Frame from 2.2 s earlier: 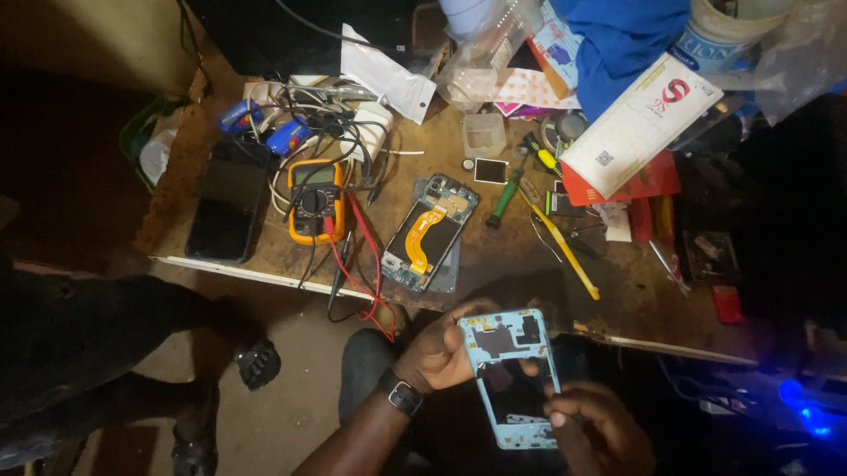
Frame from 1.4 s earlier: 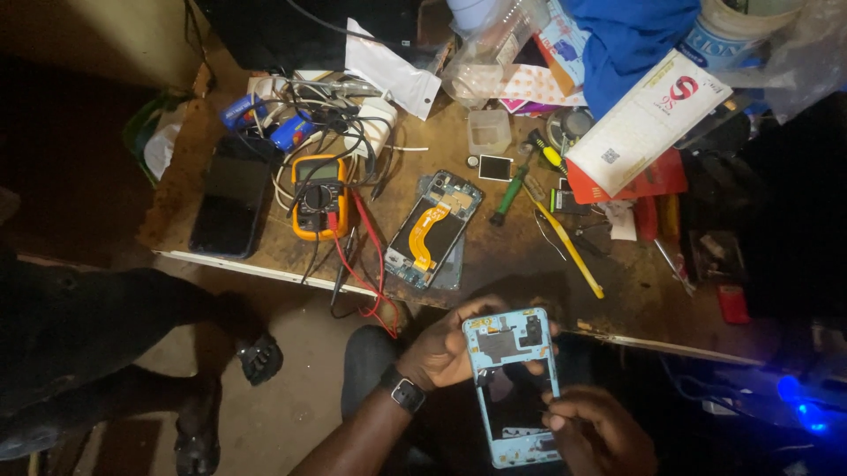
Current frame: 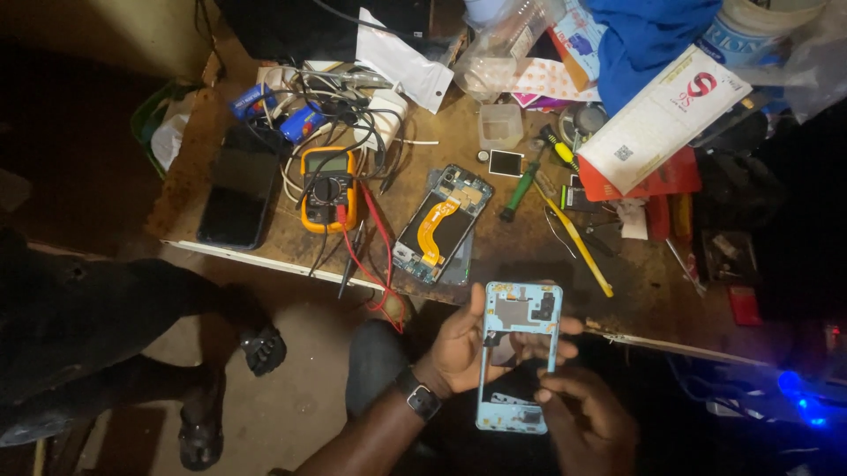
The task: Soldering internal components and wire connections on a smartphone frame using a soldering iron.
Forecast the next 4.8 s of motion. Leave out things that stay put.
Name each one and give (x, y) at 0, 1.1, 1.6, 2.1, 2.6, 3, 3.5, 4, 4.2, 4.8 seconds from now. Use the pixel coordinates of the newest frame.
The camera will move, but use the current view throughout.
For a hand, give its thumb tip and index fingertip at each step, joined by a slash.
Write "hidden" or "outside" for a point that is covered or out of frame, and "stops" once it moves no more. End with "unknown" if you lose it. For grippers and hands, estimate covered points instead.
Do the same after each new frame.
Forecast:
light blue phone frame: (517, 357) (518, 351) (504, 342) (503, 340) (502, 340) (501, 339) (501, 340) (501, 344) (504, 352) (501, 345)
left hand: (477, 287)/(558, 300) (488, 284)/(551, 275) (486, 273)/(540, 270) (488, 272)/(540, 270) (487, 273)/(541, 270) (487, 273)/(537, 274) (485, 271)/(539, 272) (490, 274)/(551, 277) (490, 281)/(556, 286) (498, 280)/(528, 308)
right hand: (541, 394)/(540, 384) (562, 382)/(560, 370) (519, 310)/(509, 299) (516, 303)/(506, 299) (517, 306)/(505, 300) (513, 303)/(507, 298) (514, 305)/(505, 299) (549, 317)/(552, 310) (558, 320)/(562, 308) (530, 292)/(522, 286)

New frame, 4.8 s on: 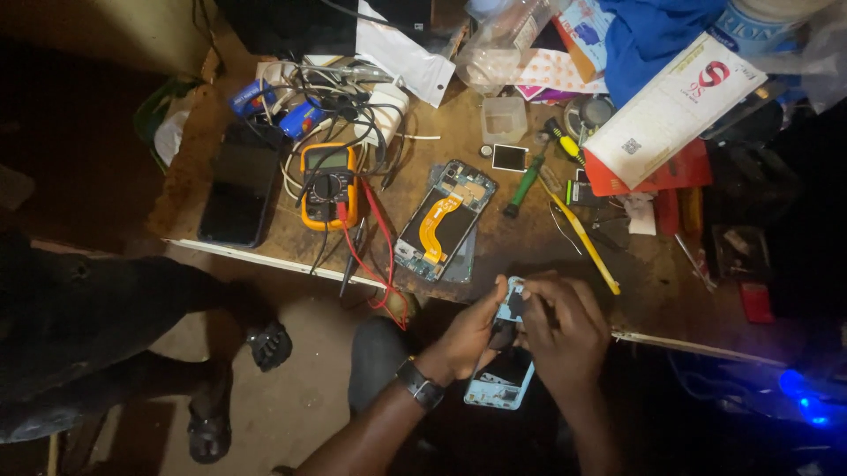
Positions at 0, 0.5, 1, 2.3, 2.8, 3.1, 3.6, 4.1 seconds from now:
left hand: (503, 277)/(533, 306) (500, 278)/(533, 308) (500, 279)/(518, 319) (503, 287)/(556, 290) (503, 286)/(543, 306) (500, 285)/(538, 316) (502, 285)/(544, 302) (503, 284)/(566, 288)
right hand: (536, 291)/(527, 285) (528, 290)/(523, 287) (534, 293)/(527, 284) (538, 304)/(535, 300) (531, 298)/(528, 293) (535, 300)/(530, 292) (540, 303)/(530, 292) (577, 320)/(581, 316)

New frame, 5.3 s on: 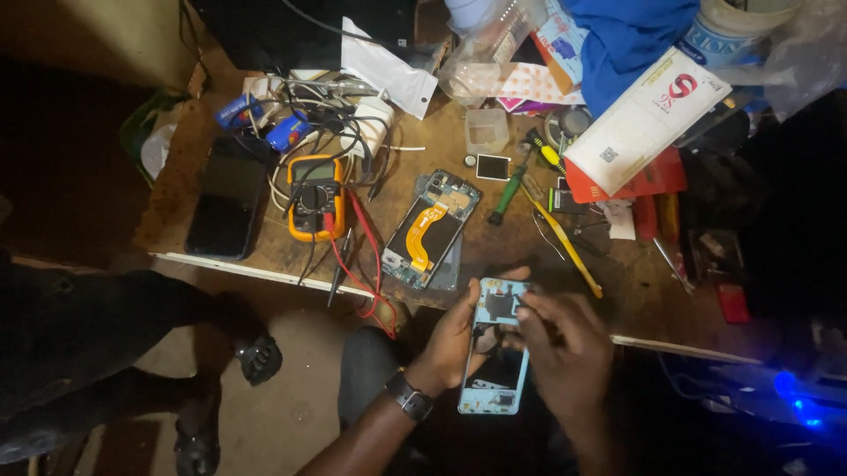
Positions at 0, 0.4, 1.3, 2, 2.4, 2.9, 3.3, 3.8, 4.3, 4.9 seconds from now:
light blue phone frame: (496, 346) (492, 346) (492, 348) (501, 354) (501, 357) (504, 355) (489, 353) (502, 366) (500, 360) (519, 331)
left hand: (475, 278)/(526, 272) (481, 287)/(513, 326) (479, 285)/(531, 283) (483, 286)/(542, 284) (479, 287)/(543, 287) (483, 291)/(546, 288) (490, 293)/(533, 289) (487, 292)/(547, 293) (478, 284)/(537, 282) (481, 292)/(518, 283)
right hand: (519, 309)/(519, 297) (510, 299)/(508, 289) (513, 301)/(508, 291) (560, 318)/(560, 311) (571, 329)/(574, 321) (559, 342)/(559, 333) (511, 330)/(504, 335) (566, 327)/(563, 317) (575, 319)/(574, 307) (567, 350)/(560, 352)

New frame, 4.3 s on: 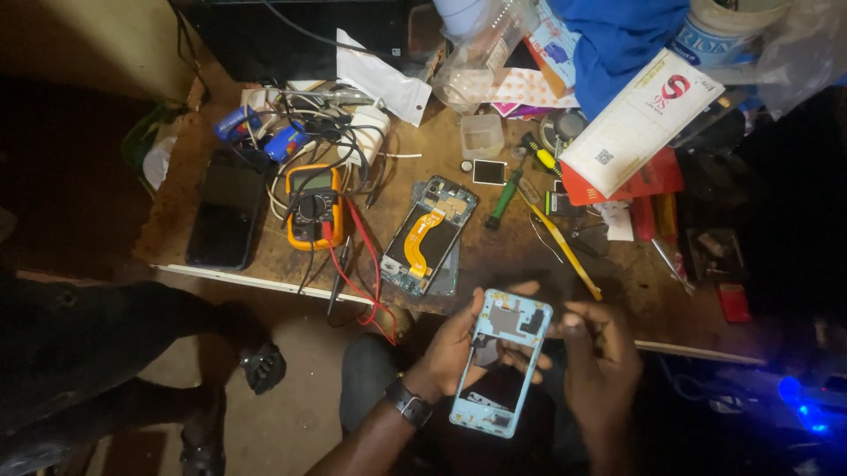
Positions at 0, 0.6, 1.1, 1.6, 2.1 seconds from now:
light blue phone frame: (500, 362) (518, 333) (522, 309) (520, 301) (522, 285)
long yellow stick tool: (566, 251) (566, 251) (564, 242) (583, 244) (583, 244)
left hand: (477, 287)/(535, 284) (480, 295)/(517, 286) (483, 315)/(510, 316) (510, 330)/(531, 341) (509, 310)/(540, 329)
right hand: (574, 320)/(573, 309) (567, 352)/(560, 354) (583, 274)/(573, 275) (587, 302)/(577, 302) (570, 388)/(567, 367)

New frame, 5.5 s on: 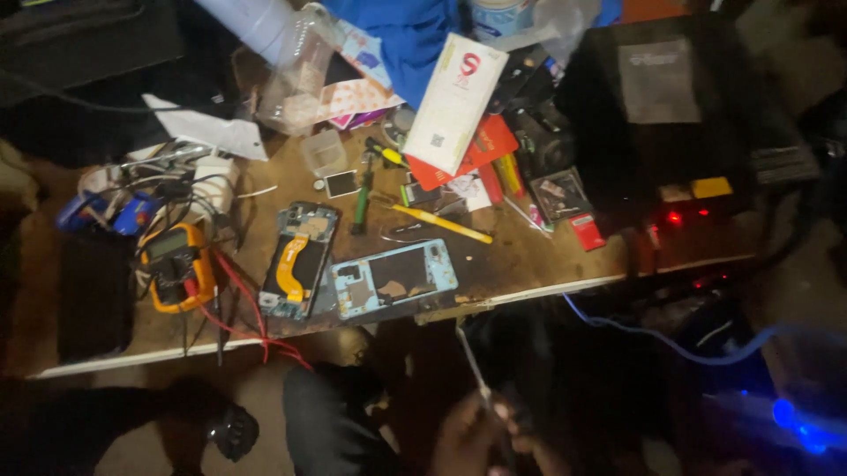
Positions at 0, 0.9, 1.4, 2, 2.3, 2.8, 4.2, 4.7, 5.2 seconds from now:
black-handled soldering iron: (491, 407) (429, 371) (435, 367) (430, 361) (435, 360) stops
left hand: (499, 399)/(502, 411) (434, 378)/(448, 377) (435, 370)/(450, 364) (438, 363)/(443, 374) (441, 362)/(444, 373) (435, 363)/(441, 364) (427, 365)/(451, 368) stops
right hand: (496, 461)/(504, 433) (416, 278)/(415, 259) (451, 289)/(436, 286) (427, 291)/(424, 292) stops

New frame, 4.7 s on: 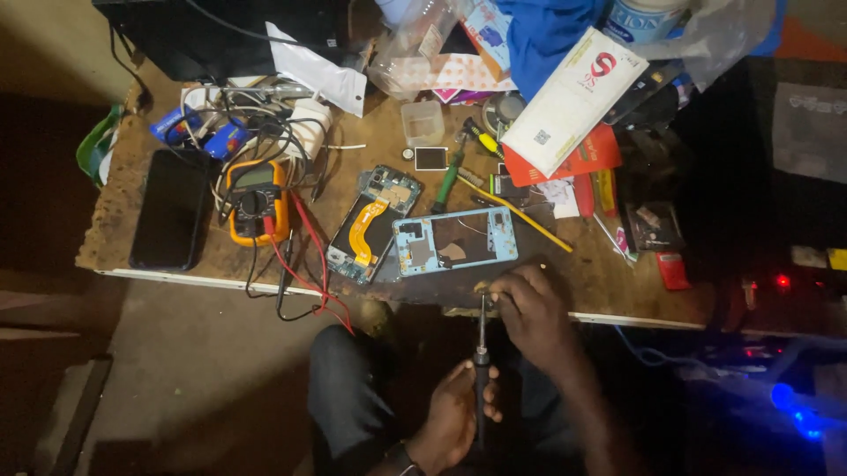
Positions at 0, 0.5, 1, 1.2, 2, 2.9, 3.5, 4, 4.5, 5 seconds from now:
black-handled soldering iron: (482, 365) (483, 363) (478, 362) (480, 362) (480, 362) (486, 364) (448, 359) (475, 348) (477, 346) (512, 344)
left hand: (473, 360)/(494, 371) (475, 362)/(489, 372) (473, 360)/(489, 372) (475, 359)/(489, 372) (472, 357)/(489, 371) (468, 361)/(490, 370) (441, 362)/(454, 359) (479, 365)/(477, 346) (497, 359)/(505, 355) (515, 360)/(508, 343)
right hand: (503, 290)/(497, 290) (502, 290)/(497, 288) (500, 290)/(496, 291) (501, 288)/(496, 287) (503, 288)/(498, 288) (570, 381)/(563, 371) unknown

